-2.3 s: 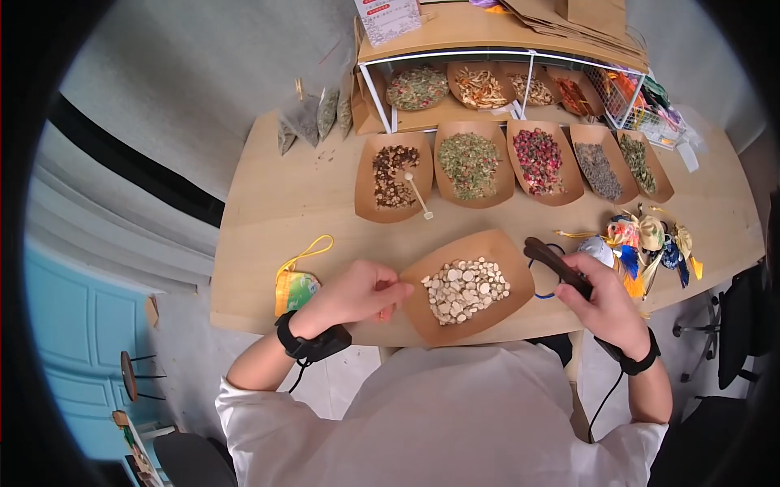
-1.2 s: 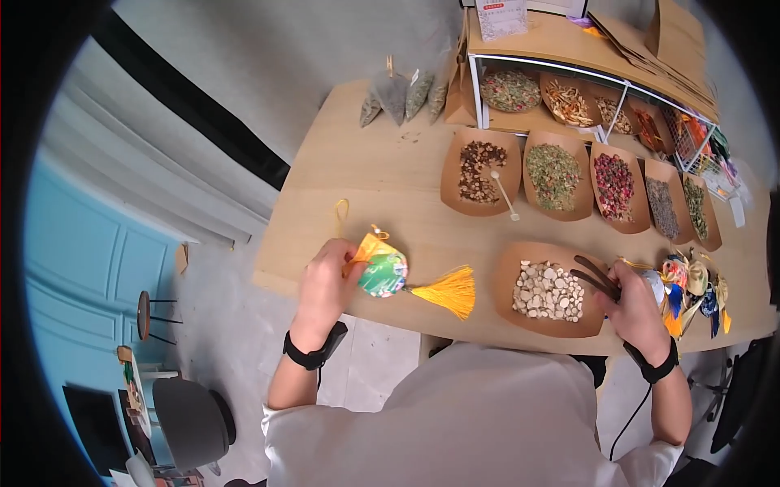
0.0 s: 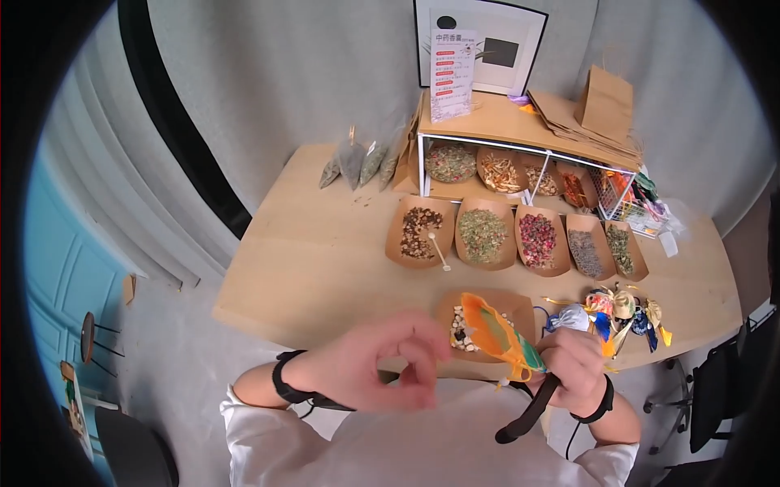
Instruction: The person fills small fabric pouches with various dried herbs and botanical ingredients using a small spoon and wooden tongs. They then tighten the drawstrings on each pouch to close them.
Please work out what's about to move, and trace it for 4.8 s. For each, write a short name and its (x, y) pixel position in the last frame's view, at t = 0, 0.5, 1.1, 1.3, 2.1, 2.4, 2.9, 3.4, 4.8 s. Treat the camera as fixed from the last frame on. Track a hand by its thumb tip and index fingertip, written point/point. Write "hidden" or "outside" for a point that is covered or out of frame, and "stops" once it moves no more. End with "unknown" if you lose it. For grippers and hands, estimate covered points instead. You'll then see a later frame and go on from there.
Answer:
green and yellow drawstring pouch with tassel: (500, 335) (494, 325) (494, 334) (495, 351) (558, 337) (523, 351) (504, 337) (490, 335) (399, 324)
dark wooden tongs: (530, 412) (505, 421) (548, 405) (528, 412) (594, 401) (541, 430) (514, 418) (503, 416) (550, 317)
left hand: (434, 401)/(446, 359) (485, 381)/(491, 252) (491, 371)/(507, 300) (491, 391)/(520, 319) (407, 318)/(412, 313) (430, 389)/(451, 288) (490, 320)/(529, 298) (463, 339)/(506, 304) (386, 370)/(418, 324)
right hand: (522, 366)/(550, 365) (503, 371)/(537, 374) (506, 387)/(526, 342) (510, 382)/(521, 361) (567, 356)/(585, 352) (530, 389)/(545, 376) (507, 385)/(518, 369) (500, 381)/(509, 366) (562, 327)/(567, 321)

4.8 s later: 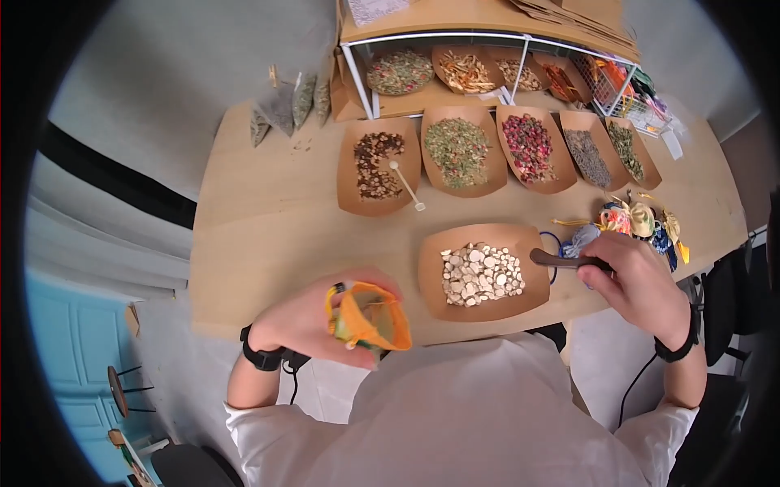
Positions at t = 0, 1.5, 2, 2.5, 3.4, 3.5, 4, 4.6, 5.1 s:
green and yellow drawstring pouch with tassel: (368, 317) (432, 299) (434, 299) (432, 300) stops
dark wooden tongs: (569, 261) (526, 267) (498, 280) (517, 250) (531, 266) (525, 266) (526, 274) (520, 276) (502, 268)
left hand: (370, 370)/(396, 301) (436, 342)/(456, 266) (440, 338)/(454, 265) (435, 337)/(453, 268) (435, 341)/(452, 271) stops
right hand: (586, 275)/(591, 264) (547, 281)/(554, 270) (521, 307)/(526, 267) (547, 261)/(542, 239) (553, 273)/(554, 258) (549, 273)/(550, 259) (541, 280)/(544, 265) (537, 281)/(536, 265) (524, 285)/(521, 257)

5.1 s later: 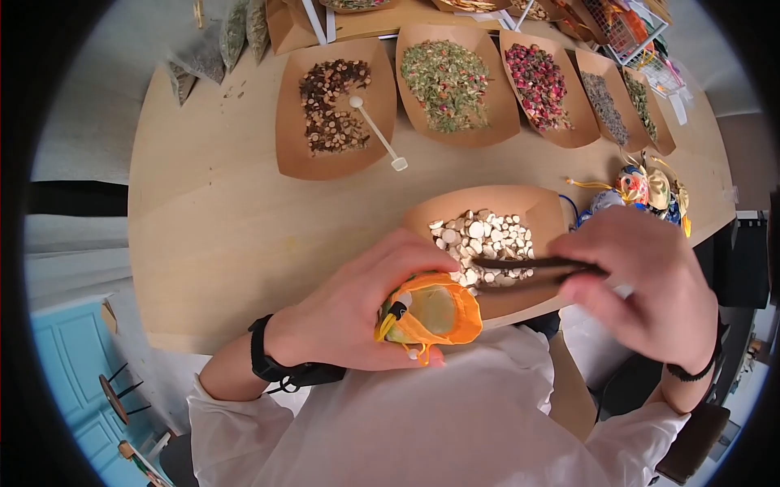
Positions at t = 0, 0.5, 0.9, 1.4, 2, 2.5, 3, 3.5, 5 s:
dark wooden tongs: (536, 273) (536, 221) (512, 229) (512, 234) (538, 277) (550, 228) (538, 230) (491, 239) (514, 257)
right hand: (565, 301)/(567, 261) (553, 225)/(562, 224) (533, 233)/(544, 233) (531, 240)/(536, 235) (560, 295)/(566, 263) (570, 230)/(584, 235) (558, 230)/(567, 227) (511, 242)/(521, 236) (535, 256)/(541, 244)

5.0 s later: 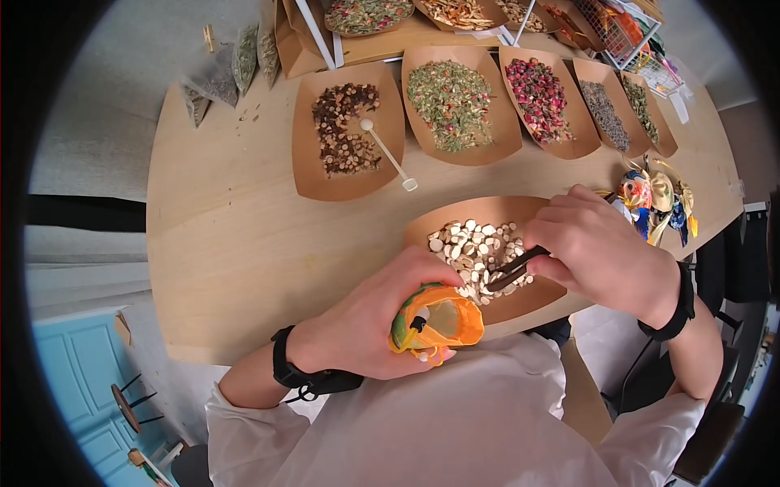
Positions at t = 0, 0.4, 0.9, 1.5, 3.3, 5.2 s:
dark wooden tongs: (519, 267) (544, 255) (538, 240) (524, 254) (528, 280) (523, 265)
right hand: (540, 265)/(545, 253) (565, 266)/(570, 243) (560, 249)/(559, 231) (548, 261)/(554, 246) (553, 289)/(566, 277) (559, 281)/(568, 269)

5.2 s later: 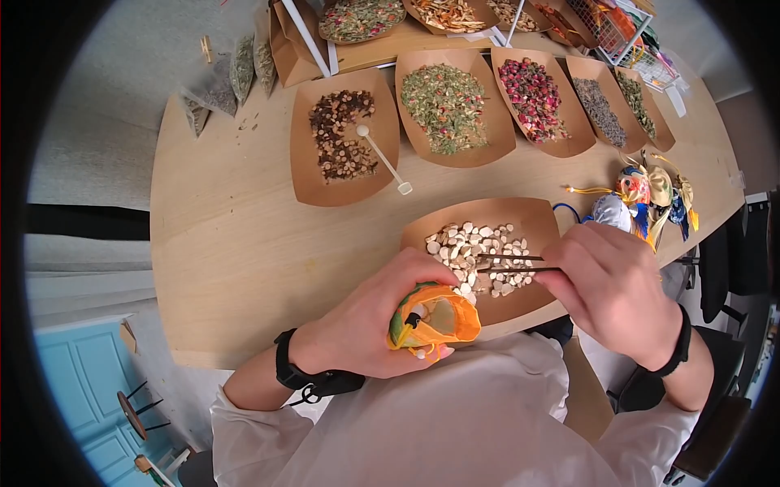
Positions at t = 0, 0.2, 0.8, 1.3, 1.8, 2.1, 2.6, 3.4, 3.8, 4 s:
dark wooden tongs: (518, 264) (500, 312) (530, 228) (489, 262) (521, 286) (544, 239) (515, 258) (516, 295) (515, 257) (505, 261)
right hand: (555, 280)/(563, 267) (537, 319)/(551, 296) (549, 234)/(563, 227) (513, 267)/(521, 252) (549, 295)/(559, 280) (572, 254)/(579, 237) (538, 271)/(548, 254) (551, 303)/(562, 281) (558, 267)/(554, 254) (545, 267)/(543, 256)

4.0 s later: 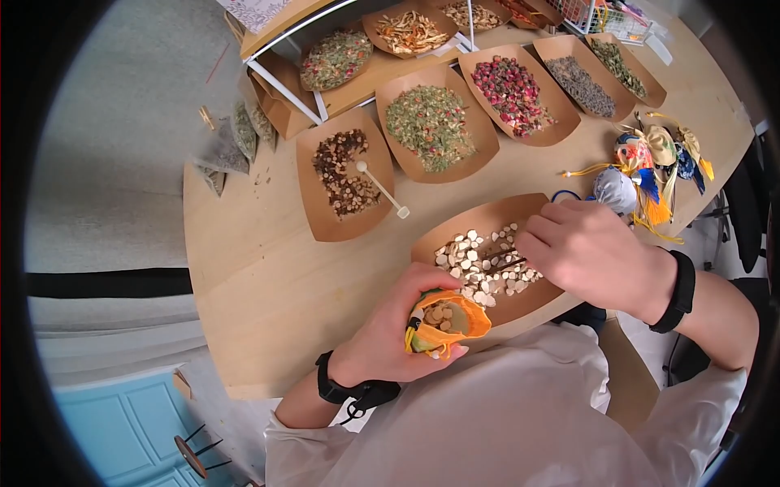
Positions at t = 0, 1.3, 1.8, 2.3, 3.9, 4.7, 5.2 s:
dark wooden tongs: (507, 259) (543, 278) (529, 275) (506, 293) (521, 273) (519, 267) (498, 316)
right hand: (548, 258)/(542, 247) (582, 274)/(582, 265) (569, 277)/(572, 270) (552, 296)/(561, 276) (566, 275)/(568, 269) (557, 271)/(562, 265) (538, 317)/(543, 284)

